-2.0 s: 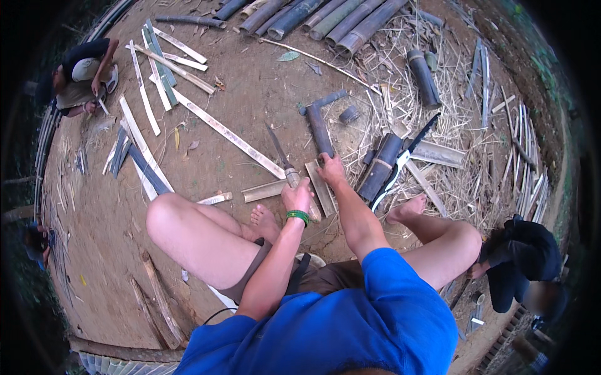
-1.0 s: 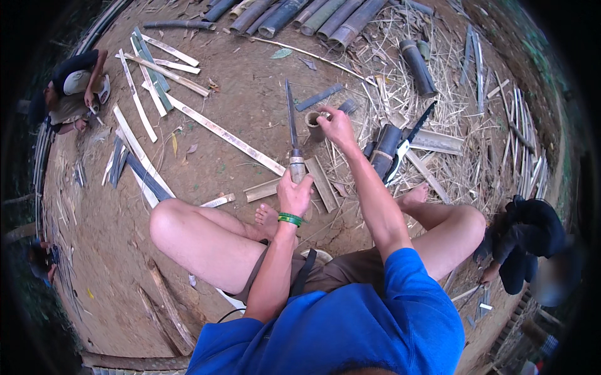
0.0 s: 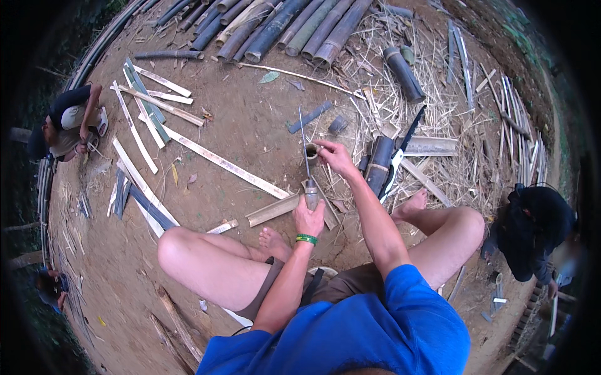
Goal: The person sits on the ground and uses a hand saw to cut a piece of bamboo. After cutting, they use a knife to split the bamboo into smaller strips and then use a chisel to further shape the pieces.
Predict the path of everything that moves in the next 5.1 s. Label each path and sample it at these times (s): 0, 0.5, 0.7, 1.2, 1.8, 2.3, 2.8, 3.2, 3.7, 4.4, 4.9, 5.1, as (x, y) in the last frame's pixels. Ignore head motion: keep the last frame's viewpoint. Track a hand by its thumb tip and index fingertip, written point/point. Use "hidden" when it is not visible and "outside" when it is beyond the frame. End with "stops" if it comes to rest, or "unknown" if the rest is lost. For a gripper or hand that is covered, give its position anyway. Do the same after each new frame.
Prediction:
knife with wooden handle: (307, 167) (309, 167) (313, 168) (317, 169) (313, 166) (313, 166) (315, 166) (313, 170) (314, 183) (282, 175) (303, 174) (307, 173)
thick dark bamboo log with pale ring: (378, 166) (378, 166) (378, 166) (378, 166) (378, 166) (376, 162) (353, 48) (311, 68) (345, 97) (358, 146) stops
split bamboo half piece: (328, 214) (328, 214) (328, 214) (328, 214) (328, 214) (328, 214) (328, 214) (328, 214) (328, 214) (316, 199) (317, 173) (315, 161)
left hand: (322, 200)/(314, 203) (323, 200)/(314, 201) (325, 199)/(316, 199) (328, 197)/(318, 197) (325, 196)/(316, 195) (328, 196)/(318, 196) (329, 195)/(321, 194) (327, 195)/(317, 195) (323, 207)/(315, 209) (301, 191)/(300, 197) (317, 199)/(313, 203) (317, 203)/(310, 207)
right hand: (318, 151)/(311, 143) (318, 152)/(311, 143) (320, 151)/(313, 142) (321, 148)/(315, 140) (338, 152)/(350, 144) (357, 179)/(386, 176) (349, 116)/(386, 62) (338, 131)/(356, 73) (356, 145)/(374, 101) (325, 216)/(330, 208) (319, 169)/(319, 173) (317, 156)/(320, 161)

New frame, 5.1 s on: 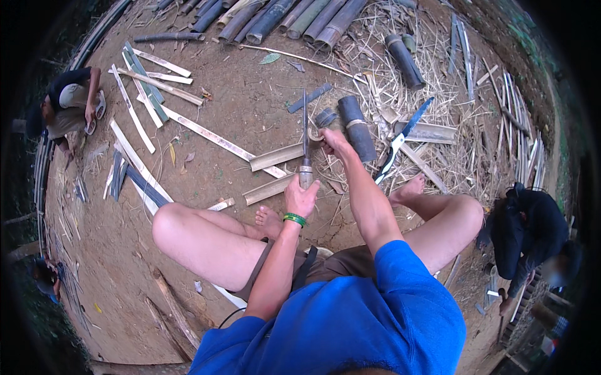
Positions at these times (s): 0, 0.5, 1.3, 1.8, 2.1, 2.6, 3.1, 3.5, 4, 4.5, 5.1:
knife with wooden handle: (306, 150) (314, 152) (313, 156) (315, 158) (318, 158) (317, 158) (312, 157) (313, 157) (313, 156) (315, 156) (321, 152)
left hand: (316, 180)/(308, 184) (321, 185)/(312, 184) (320, 189)/(310, 190) (321, 190)/(312, 191) (323, 190)/(315, 190) (325, 190)/(316, 190) (321, 188)/(311, 190) (320, 188)/(311, 189) (320, 188)/(312, 188) (320, 190)/(311, 188) (322, 186)/(314, 184)
right hand: (317, 135)/(319, 140) (315, 132)/(320, 137) (314, 137)/(320, 141) (315, 139)/(322, 141) (315, 138)/(321, 141) (317, 135)/(317, 141) (315, 125)/(315, 140) (319, 124)/(315, 132) (323, 121)/(315, 135) (325, 137)/(318, 132) (328, 136)/(325, 133)

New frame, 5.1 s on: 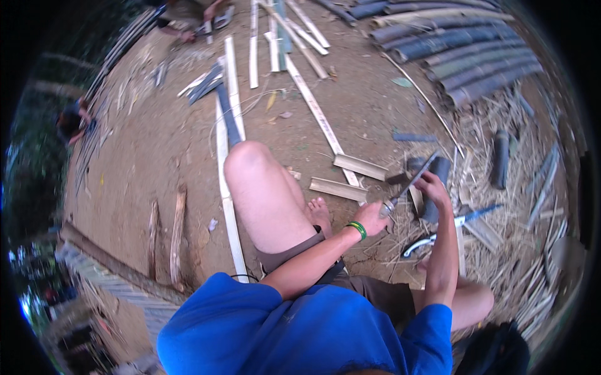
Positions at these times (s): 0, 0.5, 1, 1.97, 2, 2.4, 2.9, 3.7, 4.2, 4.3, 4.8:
thick dark bamboo log with pale ring: (438, 178) (438, 178) (438, 178) (438, 178) (438, 178) (438, 178) (438, 178) (441, 186) (446, 188) (447, 187) (468, 194)
right hand: (415, 181)/(413, 177) (419, 180)/(417, 174) (413, 179)/(413, 172) (417, 178)/(412, 172) (417, 178)/(412, 172) (415, 178)/(412, 172) (415, 176)/(411, 171) (430, 204)/(446, 200) (421, 209)/(445, 201) (424, 207)/(448, 198) (401, 176)/(415, 170)

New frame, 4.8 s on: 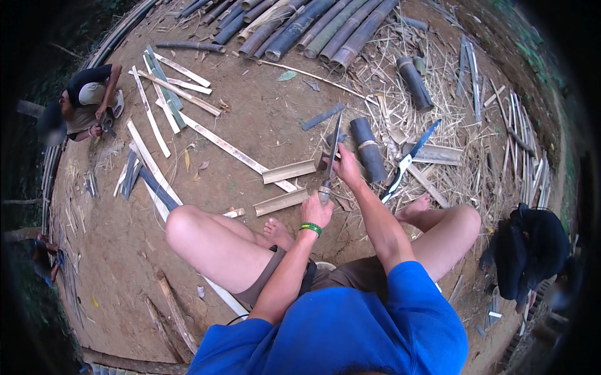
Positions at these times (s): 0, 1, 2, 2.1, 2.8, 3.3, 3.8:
right hand: (324, 159)/(334, 146) (326, 156)/(335, 145) (327, 158)/(336, 147) (327, 157)/(336, 147) (340, 152)/(337, 146) stops

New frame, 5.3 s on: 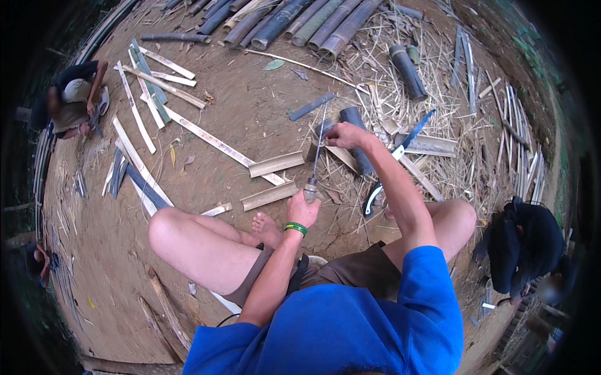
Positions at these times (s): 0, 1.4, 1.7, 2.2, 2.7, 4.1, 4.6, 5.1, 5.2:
knife with wooden handle: (316, 165) (315, 164) (313, 165) (312, 165) (310, 177) (309, 150) (316, 169) stops
thick dark bamboo log with pale ring: (355, 131) (361, 82) (362, 113) (350, 98) (358, 120) (353, 139) stops
split bamboo half piece: (315, 151) (311, 152) (311, 152) (311, 152) (311, 152) (279, 162) (312, 158) (316, 162) (316, 161)
left hand: (318, 198)/(310, 197) (319, 197)/(311, 195) (318, 198)/(310, 196) (318, 198)/(308, 196) (315, 203)/(308, 203) (317, 178)/(306, 176) (321, 198)/(311, 198) stops
right hand: (327, 142)/(324, 137) (359, 143)/(386, 109) (361, 156)/(381, 133) (361, 140)/(381, 112) (359, 151)/(380, 134) (314, 165)/(313, 155) (317, 160)/(315, 150) stops

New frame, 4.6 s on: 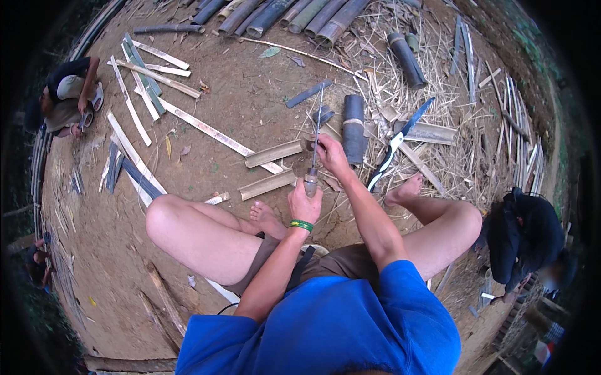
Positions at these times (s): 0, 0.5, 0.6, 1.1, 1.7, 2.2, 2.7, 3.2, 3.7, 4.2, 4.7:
thick dark bamboo log with pale ring: (353, 128) (353, 128) (353, 128) (353, 128) (353, 128) (353, 128) (353, 128) (353, 128) (352, 121) (359, 88) (337, 131)
right hand: (315, 147)/(313, 137) (317, 149)/(315, 139) (317, 149)/(315, 139) (319, 150)/(316, 140) (318, 149)/(316, 140) (317, 148)/(315, 138) (317, 148)/(316, 139) (318, 148)/(317, 138) (340, 145)/(366, 137) (357, 148)/(376, 100) (359, 163)/(377, 125)

